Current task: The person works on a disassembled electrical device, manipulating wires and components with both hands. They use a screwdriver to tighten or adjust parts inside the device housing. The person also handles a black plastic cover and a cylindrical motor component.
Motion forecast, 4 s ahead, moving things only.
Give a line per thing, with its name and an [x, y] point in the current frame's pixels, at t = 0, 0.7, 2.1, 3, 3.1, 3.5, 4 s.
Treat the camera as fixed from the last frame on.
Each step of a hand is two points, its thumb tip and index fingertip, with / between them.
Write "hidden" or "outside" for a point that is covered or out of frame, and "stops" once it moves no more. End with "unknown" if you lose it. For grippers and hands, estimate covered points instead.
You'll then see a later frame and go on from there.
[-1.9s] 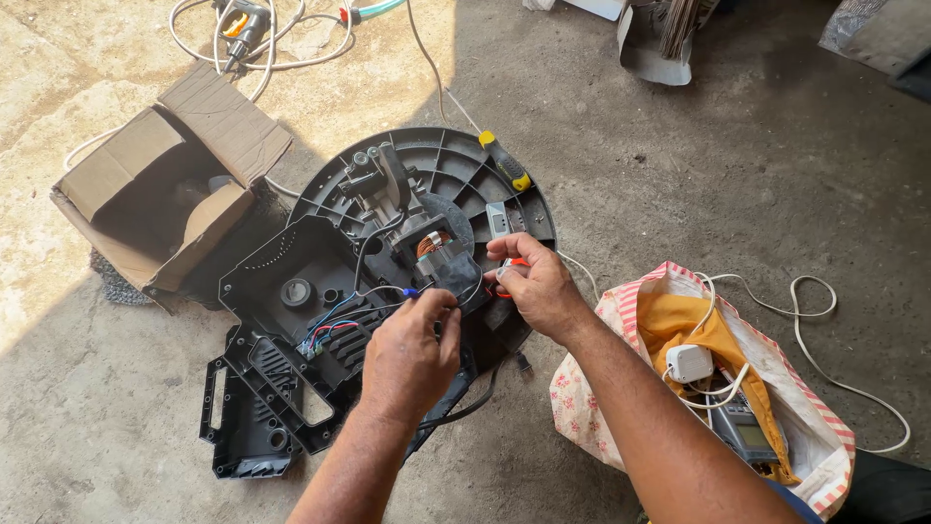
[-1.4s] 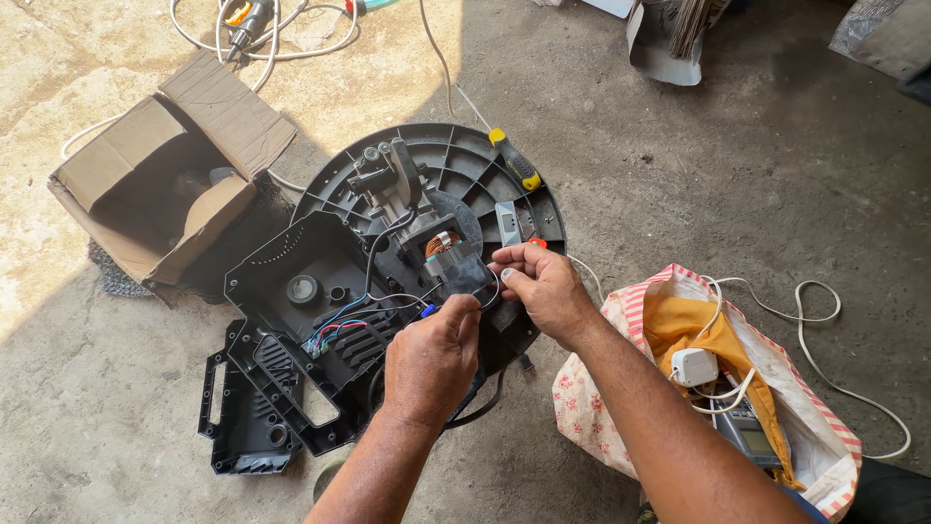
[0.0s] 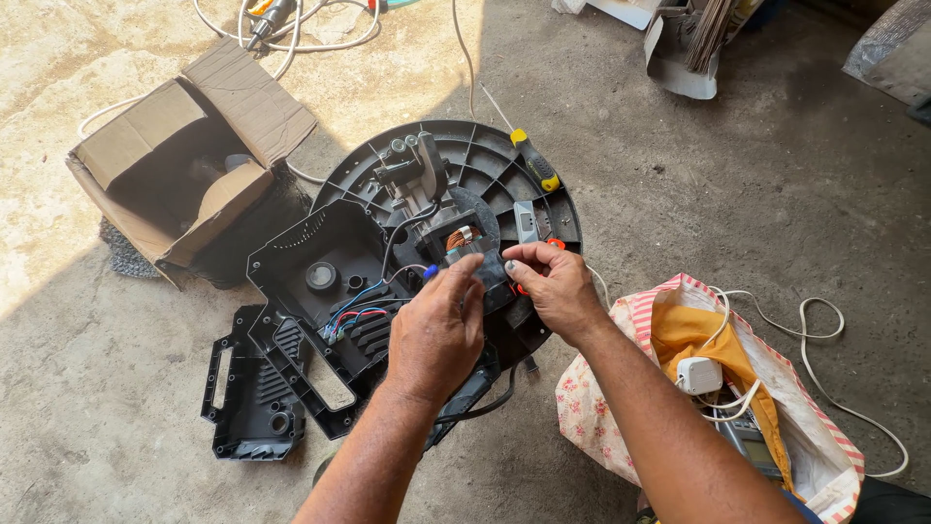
thin black wire with blue connector: [473, 262] [473, 232] [475, 231] [474, 264] [472, 264] [479, 259] [469, 243]
left hand: [481, 287]/[479, 258] [475, 317]/[475, 281] [477, 321]/[472, 285] [450, 295]/[448, 294] [447, 288]/[445, 289] [450, 288]/[447, 287] [470, 304]/[439, 283]
right hand: [510, 267]/[505, 257] [510, 249]/[507, 247] [512, 251]/[511, 255] [492, 291]/[505, 270] [492, 291]/[506, 271] [517, 263]/[509, 256] [500, 258]/[494, 243]

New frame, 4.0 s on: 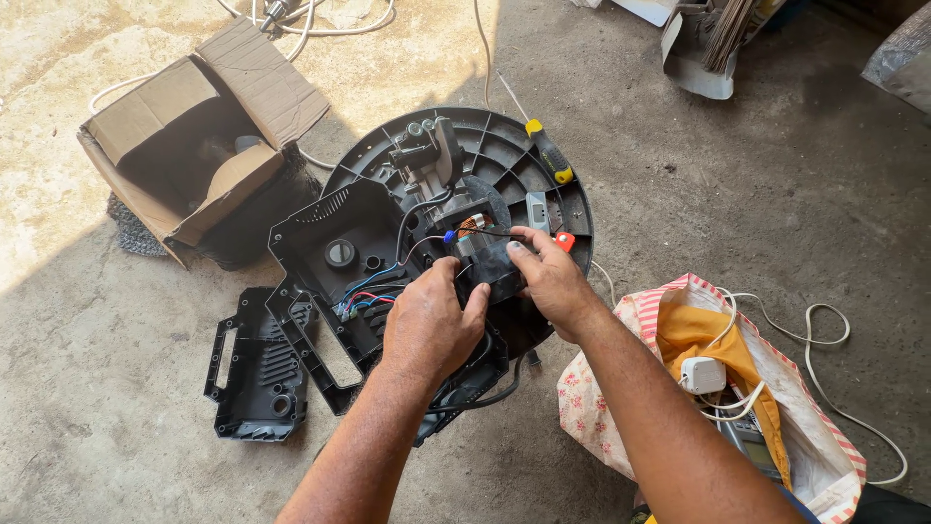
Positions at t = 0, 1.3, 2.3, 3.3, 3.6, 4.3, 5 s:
electric motor and pump assembly: [457, 213] [480, 202] [472, 205] stops
thin black wire with blue connector: [483, 231] [452, 219] [437, 241] [475, 239] [483, 224] [479, 213] [435, 241]
left hand: [483, 292]/[452, 271] [480, 300]/[455, 252] [483, 295]/[463, 263] [482, 300]/[459, 267] [481, 299]/[461, 269] [480, 299]/[459, 275] [466, 252]/[478, 261]
right hand: [512, 248]/[506, 233] [469, 277]/[517, 223] [488, 264]/[509, 223] [516, 235]/[513, 235] [525, 228]/[517, 238] [519, 235]/[515, 239] [508, 255]/[502, 237]

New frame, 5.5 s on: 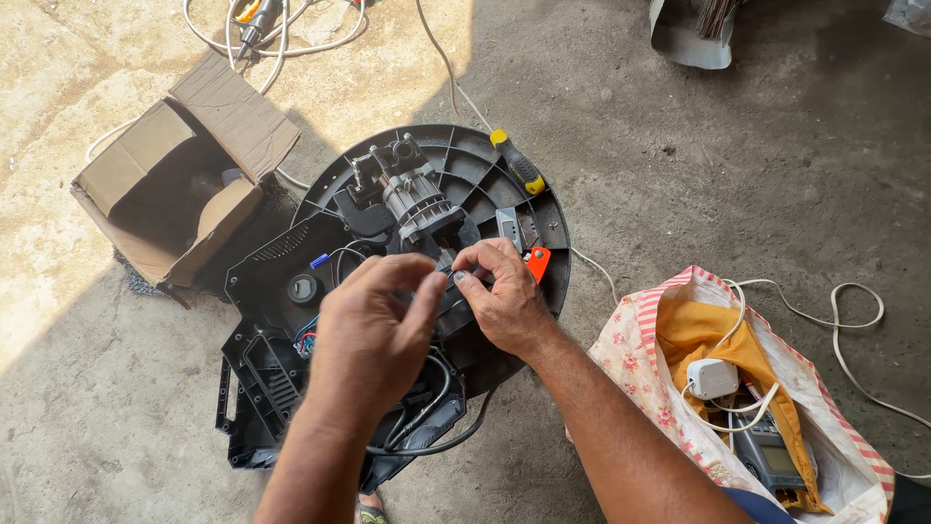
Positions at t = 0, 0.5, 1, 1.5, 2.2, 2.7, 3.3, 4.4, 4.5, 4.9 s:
left hand: [439, 285]/[434, 282] [454, 276]/[444, 274] [453, 273]/[448, 275] [441, 265]/[436, 270] [447, 265]/[449, 271] [449, 272]/[457, 273] [449, 268]/[449, 267] [437, 250]/[429, 252] [438, 252]/[431, 253] [439, 253]/[435, 259]
right hand: [460, 276]/[456, 270] [463, 276]/[456, 266] [464, 275]/[457, 265] [464, 273]/[459, 265] [465, 273]/[457, 267] [466, 268]/[462, 263] [507, 402]/[505, 375] [473, 281]/[470, 258] [460, 268]/[456, 249] [454, 258]/[451, 254]

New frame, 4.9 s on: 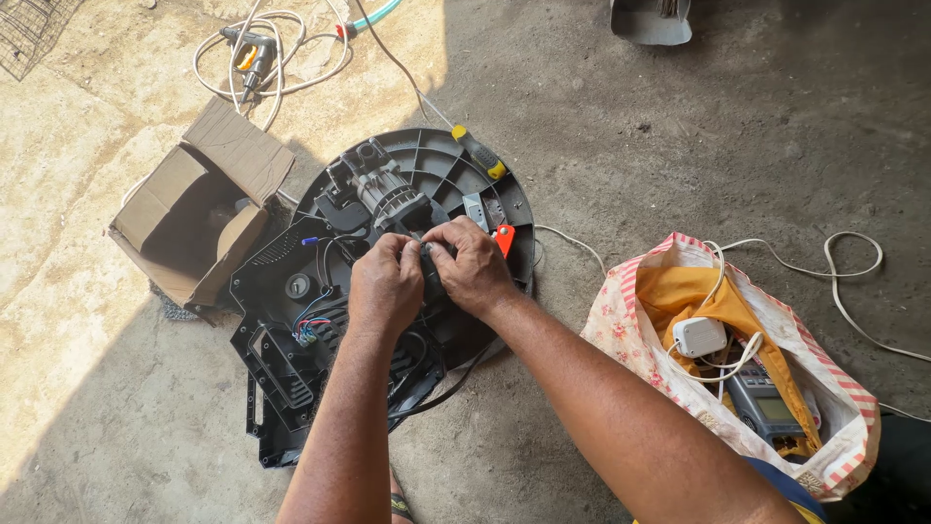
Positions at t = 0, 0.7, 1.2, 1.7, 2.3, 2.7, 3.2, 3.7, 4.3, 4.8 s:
electric motor and pump assembly: [399, 208] [400, 209] [400, 210] [396, 212] [405, 216] [411, 218] [412, 219] [409, 230] stops
thin black wire with blue connector: [346, 245] [348, 246] [346, 246] [344, 243] [347, 261] [351, 261] [358, 278] [421, 312] [432, 295] [417, 300]
left hand: [414, 241]/[415, 249] [416, 249]/[416, 250] [418, 252]/[419, 246] [419, 252]/[412, 250] [402, 260]/[403, 268] [407, 259]/[410, 275] [427, 276]/[421, 281] [474, 349]/[452, 297] [472, 353]/[459, 310] [460, 333]/[452, 299]
right hand: [432, 246]/[430, 243] [433, 246]/[432, 242] [434, 249]/[431, 244] [437, 265]/[432, 244] [459, 270]/[456, 252] [451, 263]/[447, 248] [451, 262]/[449, 248] [464, 263]/[458, 253] [477, 259]/[472, 262] [475, 254]/[467, 263]

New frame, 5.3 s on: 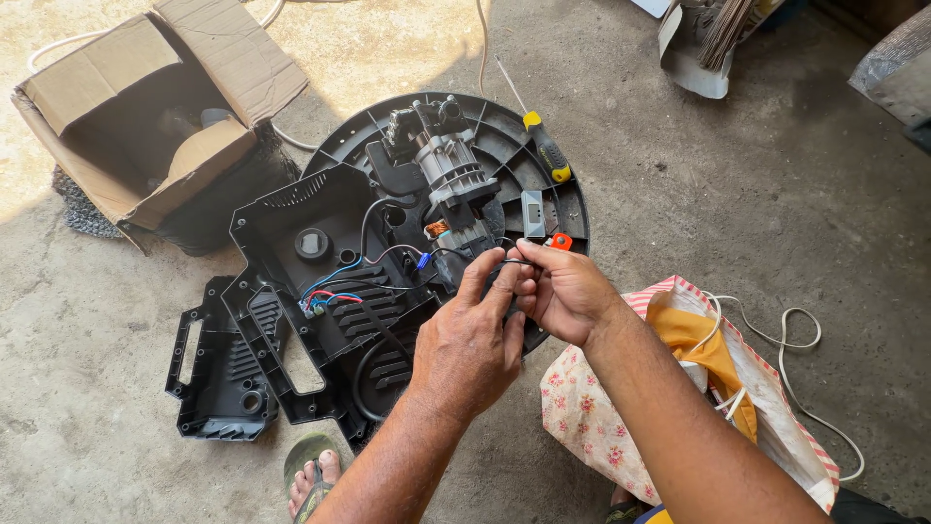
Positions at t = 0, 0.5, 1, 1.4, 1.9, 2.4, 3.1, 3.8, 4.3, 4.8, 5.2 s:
thin black wire with blue connector: [465, 256] [467, 256] [476, 291] hidden hidden hidden [491, 234] [423, 291] [452, 295] hidden hidden
left hand: [517, 322]/[515, 263] [518, 324]/[517, 264] [501, 318]/[482, 304] [447, 274]/[452, 295] [445, 262]/[453, 293] [462, 259]/[447, 249] [490, 254]/[486, 243] [517, 299]/[502, 268] [517, 376]/[509, 301] [493, 325]/[476, 309] [477, 308]/[431, 254]
right hand: [526, 241]/[516, 254] [527, 239]/[519, 255] [499, 289]/[493, 291] [504, 280]/[505, 241] [502, 278]/[499, 240] [501, 278]/[498, 241] [502, 273]/[496, 241] [514, 266]/[499, 253] [513, 280]/[510, 263] [518, 282]/[520, 262] [509, 290]/[504, 263]

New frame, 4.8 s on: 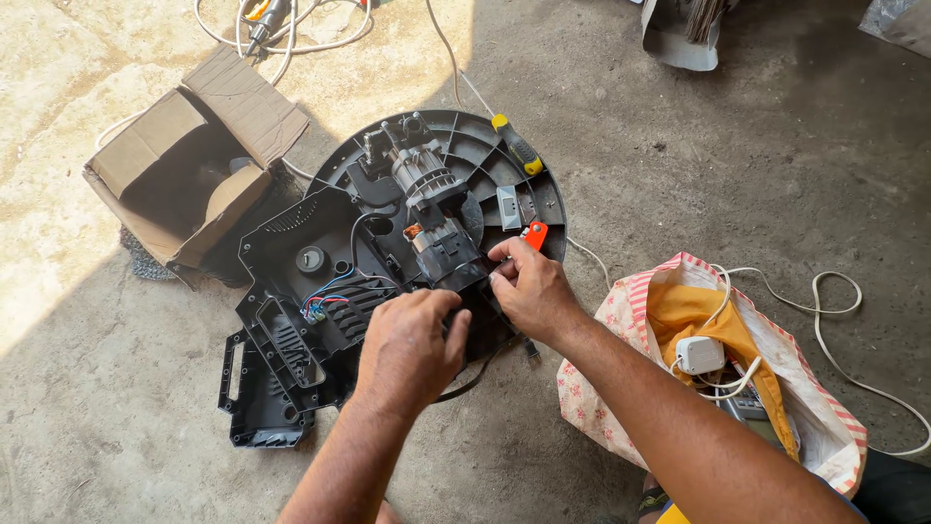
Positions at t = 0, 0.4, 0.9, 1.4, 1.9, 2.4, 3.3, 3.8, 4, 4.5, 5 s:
electric motor and pump assembly: [432, 202] [433, 199] [440, 198] [439, 200] [430, 196] [407, 208] [404, 213] [409, 211] [416, 202] [417, 184] [420, 182]
left hand: [466, 317]/[453, 305] [454, 304]/[410, 260] [455, 284]/[412, 241] [430, 223]/[413, 239] [442, 234]/[453, 248] [436, 272]/[423, 263] [420, 283]/[401, 245] [441, 259]/[426, 265] [451, 273]/[424, 281] [469, 260]/[430, 243] [458, 259]/[433, 241]
right hand: [495, 277]/[497, 259] [487, 285]/[483, 261] [483, 266]/[475, 259] [487, 259]/[476, 256] [465, 244]/[457, 241] [478, 248]/[448, 255] [500, 259]/[486, 260] [493, 278]/[488, 270] [477, 286]/[466, 274] [495, 241]/[483, 230] [477, 240]/[480, 231]

